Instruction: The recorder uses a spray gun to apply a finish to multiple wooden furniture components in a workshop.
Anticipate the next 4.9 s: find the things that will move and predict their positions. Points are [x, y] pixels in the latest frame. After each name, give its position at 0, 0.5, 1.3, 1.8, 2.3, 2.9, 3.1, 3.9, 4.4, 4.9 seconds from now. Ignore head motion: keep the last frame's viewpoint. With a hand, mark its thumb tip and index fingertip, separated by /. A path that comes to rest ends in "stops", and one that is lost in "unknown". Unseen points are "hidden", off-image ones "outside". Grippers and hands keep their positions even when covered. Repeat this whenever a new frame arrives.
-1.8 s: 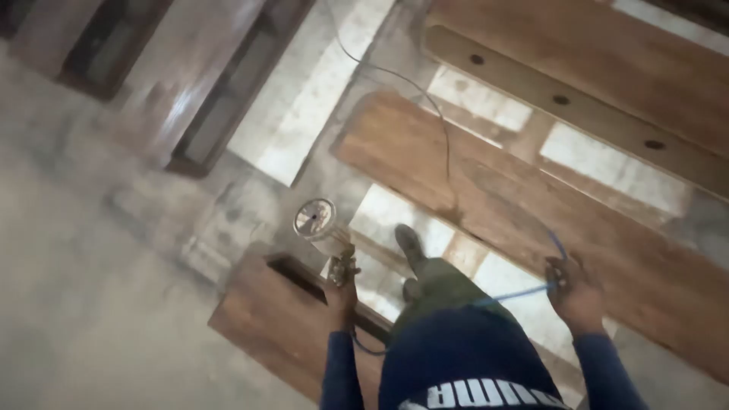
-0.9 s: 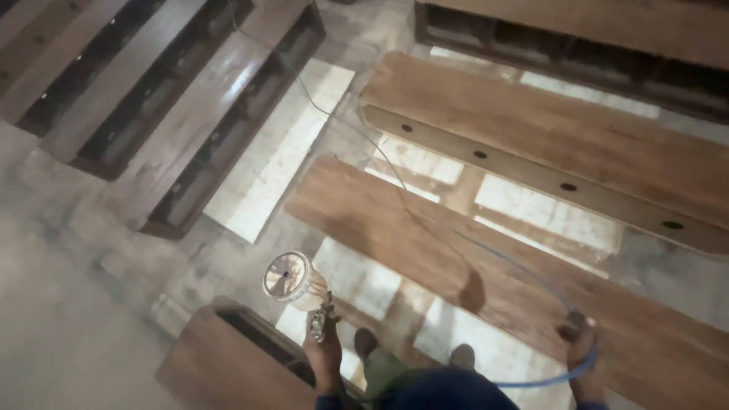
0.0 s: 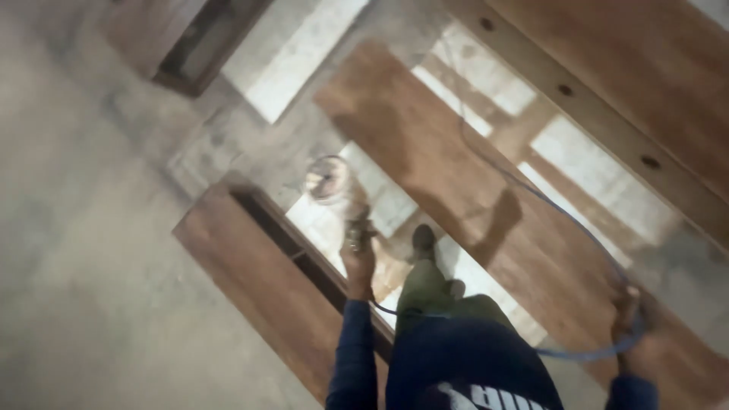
metal spray gun with paint cup: [343, 202] [380, 174] [425, 72] [420, 120] [439, 162] [346, 125] [321, 99] [516, 199] [611, 232] [614, 194]
blue air hose: [636, 319] [655, 222] [721, 29] [657, 4] outside outside outside [560, 115] [599, 148] [610, 128]
left hand: [364, 230]/[364, 217] [392, 201]/[381, 185] [479, 74]/[463, 70] [466, 116]/[453, 115] [462, 139]/[450, 147] [372, 101]/[367, 106] [346, 78]/[352, 80] [548, 180]/[539, 183] [680, 184]/[655, 185] [692, 158]/[669, 164]
right hand: [632, 294]/[624, 297] [661, 222]/[647, 222] [700, 28]/[703, 27] [660, 11]/outside outside outside outside [527, 136]/[519, 148] [590, 198]/[575, 206] [614, 182]/[574, 205]

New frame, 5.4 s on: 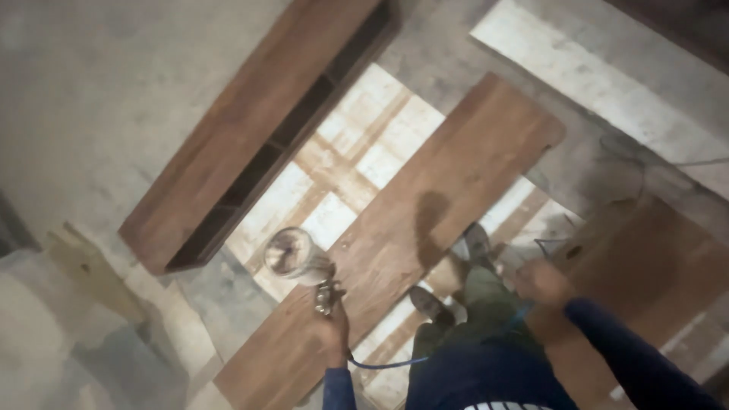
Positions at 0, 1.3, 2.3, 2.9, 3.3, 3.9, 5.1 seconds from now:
metal spray gun with paint cup: [311, 269] [387, 166] outside outside [317, 290] [460, 128] outside
blue air hose: [522, 310] [508, 280] outside outside [419, 356] [500, 310] outside
left hand: [335, 296]/[335, 286] [409, 184]/[402, 180] outside outside [339, 305]/[335, 302] [475, 155]/[471, 152] outside
right hand: [511, 285]/[521, 289] [506, 277]/[526, 272] outside outside [417, 351]/[438, 348] [505, 308]/[522, 311] outside

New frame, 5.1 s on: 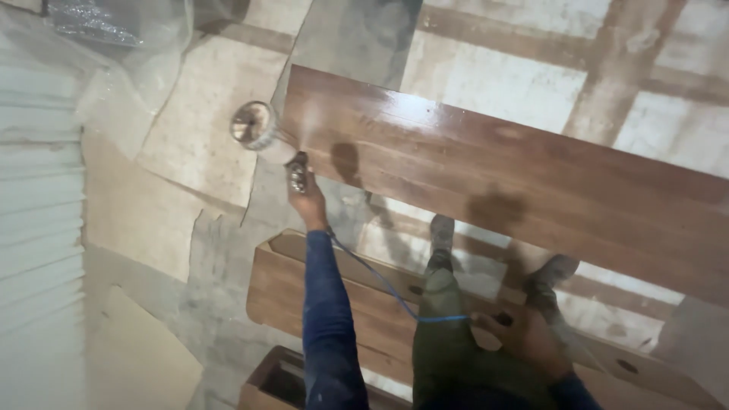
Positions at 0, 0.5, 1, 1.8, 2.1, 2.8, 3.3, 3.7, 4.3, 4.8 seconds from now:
metal spray gun with paint cup: [277, 147] [352, 149] [711, 220] [716, 225] [492, 182] [244, 154] [471, 189] outside [713, 239] [398, 193]
blue air hose: [465, 318] [504, 320] [671, 385] [654, 384] [574, 357] [458, 330] [546, 351] outside [662, 406] [522, 346]
left hand: [310, 168]/[302, 158] [375, 183]/[369, 173] [692, 258]/[691, 248] [688, 263]/[684, 253] [502, 218]/[494, 217] [282, 178]/[270, 173] [473, 226]/[468, 217] outside/[727, 277] [690, 279]/[680, 266] [419, 223]/[413, 214]
right hand: [477, 319]/[496, 323] [515, 322]/[530, 332] [687, 389]/outside [668, 390]/[673, 406] [588, 355]/[596, 363] [471, 338]/[483, 325] [558, 352]/[571, 363] outside outside [533, 347]/[549, 353]

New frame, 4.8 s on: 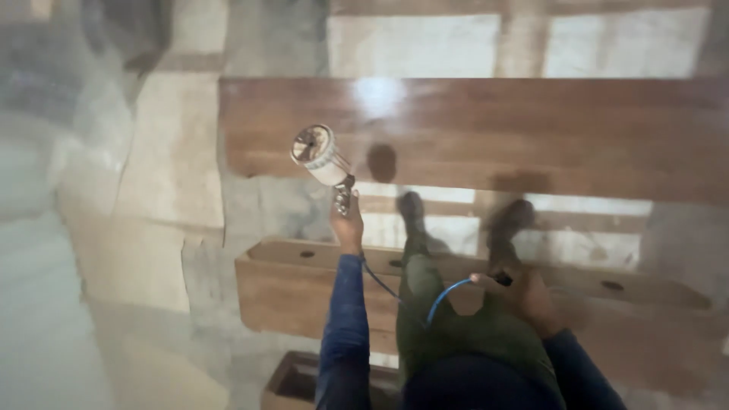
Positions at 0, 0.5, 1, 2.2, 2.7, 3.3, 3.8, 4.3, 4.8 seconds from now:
metal spray gun with paint cup: [328, 169] [189, 178] [413, 173] [459, 169] [232, 204] [349, 197] [701, 185] [686, 192] [355, 199]
blue air hose: [467, 281] [407, 290] [509, 292] [545, 299] [414, 302] [468, 299] [656, 349] [627, 331] [495, 306]
left hand: [355, 192]/[349, 185] [229, 194]/[217, 192] [426, 201]/[417, 188] [471, 204]/[463, 191] [263, 221]/[254, 215] [364, 223]/[360, 218] [672, 218]/[666, 208] [655, 225]/[653, 202] [375, 229]/[363, 218]
right hand: [475, 279]/[494, 282] [417, 293]/[433, 286] [519, 293]/[533, 297] [557, 301]/[566, 306] [418, 303]/[435, 294] [471, 305]/[485, 299] [657, 353]/[668, 362] [635, 338]/[638, 344] [504, 312]/[513, 306]

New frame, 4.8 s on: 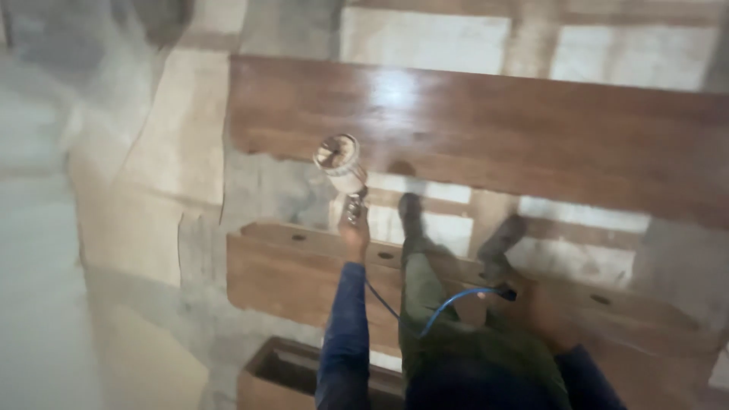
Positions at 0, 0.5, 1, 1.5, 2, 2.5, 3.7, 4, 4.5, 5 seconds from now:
metal spray gun with paint cup: [347, 177] [193, 173] [376, 185] outside [598, 190] [292, 175] [617, 203] outside [512, 194] [259, 191]
blue air hose: [476, 290] [389, 284] [454, 296] [622, 338] [563, 303] [413, 291] [564, 321] [627, 340] [531, 305] [389, 296]
left hand: [364, 208]/[354, 197] [225, 190]/[208, 189] [382, 214]/[375, 201] [722, 248]/[721, 233] [573, 219]/[570, 195] [311, 203]/[305, 202] [592, 234]/[597, 211] outside [495, 224]/[490, 213] [283, 216]/[276, 212]
right hand: [484, 296]/[495, 293] [394, 291]/[405, 288] [461, 301]/[467, 297] [629, 348]/[628, 349] [573, 310]/[575, 309] [421, 295]/[428, 290] [568, 329]/[571, 324] [631, 350]/[632, 351] [540, 311]/[544, 304] [395, 301]/[402, 290]

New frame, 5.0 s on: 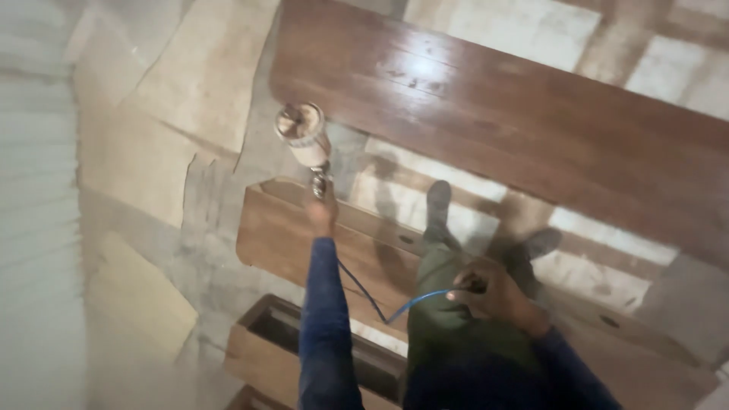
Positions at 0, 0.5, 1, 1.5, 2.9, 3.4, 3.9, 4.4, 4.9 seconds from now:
metal spray gun with paint cup: [310, 148] [278, 125] [546, 214] outside [262, 142] [204, 119] [200, 26] [444, 33] outside
blue air hose: [444, 292] [428, 288] [580, 332] [702, 398] [380, 267] [364, 229] [395, 221] [507, 263] [656, 387]
left hand: [330, 180]/[323, 175] [299, 162]/[288, 150] [530, 242]/[530, 228] outside [283, 170]/[270, 160] [236, 138]/[220, 136] [248, 55]/[243, 55] [441, 89]/[436, 73] outside
right hand: [452, 298]/[459, 287] [429, 296]/[436, 293] [585, 343]/[586, 336] [703, 407]/[703, 405] [387, 270]/[394, 263] [370, 233]/[376, 226] [407, 229]/[415, 224] [512, 273]/[514, 268] [654, 400]/[648, 396]

